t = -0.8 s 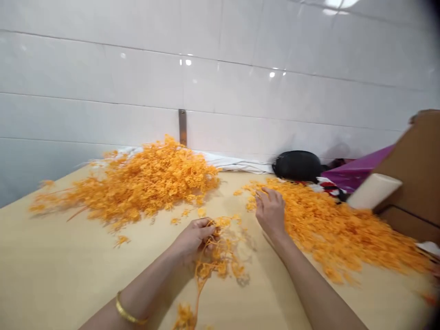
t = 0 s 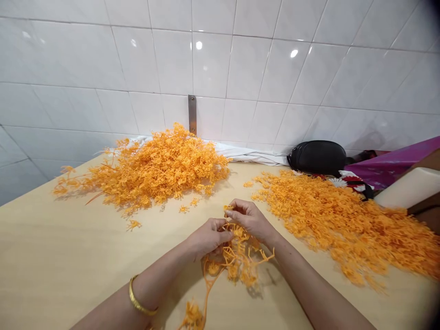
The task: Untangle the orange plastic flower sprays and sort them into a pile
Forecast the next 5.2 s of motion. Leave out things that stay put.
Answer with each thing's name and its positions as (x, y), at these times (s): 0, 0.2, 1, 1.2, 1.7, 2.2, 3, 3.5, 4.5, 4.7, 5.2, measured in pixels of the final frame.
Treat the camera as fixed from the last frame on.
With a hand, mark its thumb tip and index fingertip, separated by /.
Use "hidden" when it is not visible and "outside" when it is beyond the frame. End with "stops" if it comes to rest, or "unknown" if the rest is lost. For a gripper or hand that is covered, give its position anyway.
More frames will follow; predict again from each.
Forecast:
orange plastic flower spray: (223, 266) (220, 265) (219, 265) (219, 266) (218, 256) (218, 257) (221, 259) (221, 260) (221, 261) (223, 264) (219, 256)
left hand: (240, 235)/(237, 235) (232, 220)/(231, 221) (232, 225)/(228, 233) (230, 219)/(224, 227) (220, 209)/(215, 213) unknown
right hand: (227, 212)/(230, 217) (232, 207)/(235, 212) (243, 198)/(244, 204) (277, 190)/(275, 191) (243, 207)/(241, 206) (237, 209)/(239, 208) (239, 211)/(242, 208) (237, 209)/(241, 208) (238, 197)/(242, 208) (248, 189)/(251, 200) (245, 196)/(247, 195)

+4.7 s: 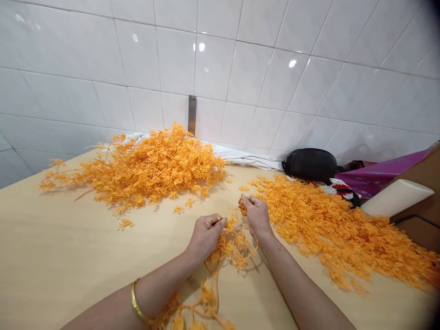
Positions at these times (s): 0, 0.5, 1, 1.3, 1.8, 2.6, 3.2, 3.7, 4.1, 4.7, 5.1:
orange plastic flower spray: (217, 266) (213, 258) (215, 263) (211, 264) (213, 261) (211, 264) (211, 262) (211, 262) (212, 262) (209, 267) (208, 268)
left hand: (230, 219)/(222, 233) (218, 211)/(214, 224) (226, 217)/(222, 230) (218, 211)/(211, 226) (218, 210)/(218, 219) (218, 211)/(215, 225) (216, 209)/(215, 220) (220, 210)/(222, 217) (222, 217)/(217, 221) (225, 221)/(225, 229) (219, 216)/(216, 226)
right hand: (245, 192)/(247, 203) (242, 199)/(243, 198) (237, 197)/(237, 204) (269, 186)/(269, 196) (222, 213)/(221, 218) (261, 191)/(260, 199) (223, 215)/(222, 208) (223, 216)/(221, 221) (233, 213)/(238, 217) (244, 206)/(242, 212) (278, 202)/(275, 203)

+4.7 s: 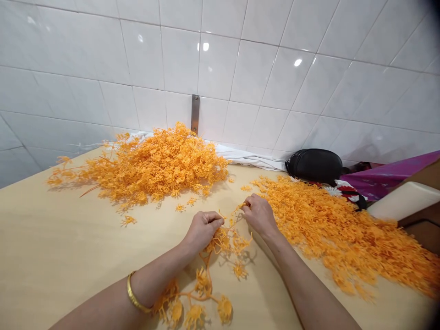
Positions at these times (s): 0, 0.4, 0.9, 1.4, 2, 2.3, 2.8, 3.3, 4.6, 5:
orange plastic flower spray: (210, 266) (208, 267) (208, 263) (207, 263) (208, 264) (209, 264) (210, 265) (219, 254) (218, 252) (221, 254)
small orange flower sprig: hidden hidden hidden hidden (227, 232) (228, 230) (228, 230) (253, 206) hidden hidden
left hand: (226, 220)/(226, 228) (220, 215)/(217, 225) (218, 214)/(213, 216) (213, 215)/(215, 212) (219, 210)/(212, 216) (222, 211)/(216, 217) (219, 209)/(222, 207) (221, 207)/(225, 208) (219, 205)/(221, 213) (221, 206)/(222, 216)
right hand: (246, 206)/(244, 211) (280, 202)/(277, 203) (237, 201)/(238, 209) (226, 215)/(223, 219) (220, 215)/(223, 216) (221, 215)/(222, 213) (223, 210)/(223, 216) (249, 192)/(250, 199) (259, 201)/(260, 197) (259, 201)/(261, 199)

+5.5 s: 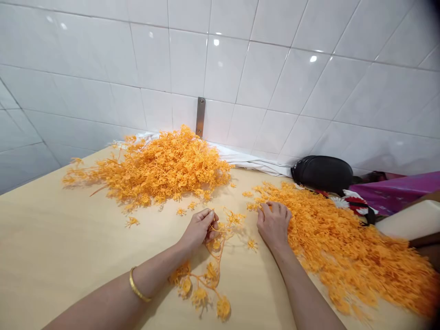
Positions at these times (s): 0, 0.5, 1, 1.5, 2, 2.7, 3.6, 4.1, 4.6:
right hand: (260, 210)/(260, 208) (252, 213)/(247, 215) (249, 221)/(248, 226) (304, 218)/(298, 219) (266, 216)/(263, 218) (260, 217)/(260, 223) (292, 206)/(289, 217) (250, 214)/(256, 210) (218, 226)/(221, 232)

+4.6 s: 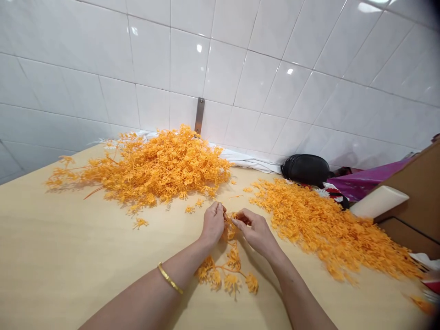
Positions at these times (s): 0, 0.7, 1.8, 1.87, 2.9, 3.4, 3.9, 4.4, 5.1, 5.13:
orange plastic flower spray: (231, 257) (239, 254) (237, 258) (236, 258) (233, 254) (230, 259) (233, 247) (243, 238) (235, 240) (235, 240)
left hand: (223, 204)/(226, 213) (236, 217)/(231, 210) (236, 216)/(232, 213) (236, 215)/(232, 212) (234, 208)/(226, 212) (233, 208)/(232, 215) (217, 199)/(221, 205) (218, 196)/(224, 201) (234, 210)/(230, 210) (234, 210)/(230, 210)
right hand: (234, 218)/(237, 224) (245, 208)/(245, 213) (240, 211)/(241, 215) (241, 211)/(242, 214) (242, 209)/(243, 206) (254, 203)/(253, 212) (250, 209)/(249, 213) (244, 207)/(243, 209) (241, 210)/(242, 211) (241, 210)/(242, 212)

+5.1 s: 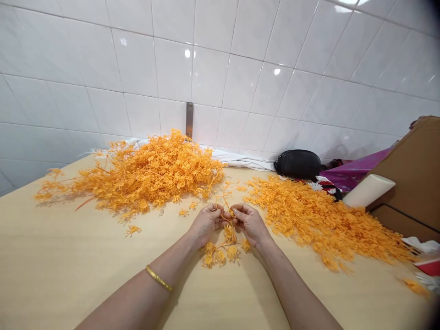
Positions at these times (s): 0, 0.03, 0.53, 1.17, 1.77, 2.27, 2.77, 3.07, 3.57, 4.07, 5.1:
orange plastic flower spray: (228, 238) (228, 238) (220, 245) (214, 248) (213, 253) (207, 248) (207, 250) (227, 222) (230, 220) (239, 226) (234, 224)
left hand: (226, 209)/(223, 210) (226, 209)/(222, 210) (231, 218)/(225, 211) (231, 214)/(227, 212) (228, 209)/(223, 215) (214, 202)/(218, 205) (213, 196)/(221, 200) (217, 196)/(227, 205) (231, 217)/(232, 210) (239, 220)/(238, 222) (229, 217)/(230, 221)
right hand: (233, 209)/(234, 210) (233, 209)/(234, 210) (232, 207)/(232, 211) (227, 213)/(226, 214) (229, 206)/(232, 215) (256, 204)/(256, 197) (212, 231)/(222, 240) (236, 204)/(238, 214) (243, 203)/(240, 201) (245, 203)/(246, 210) (265, 198)/(269, 195)

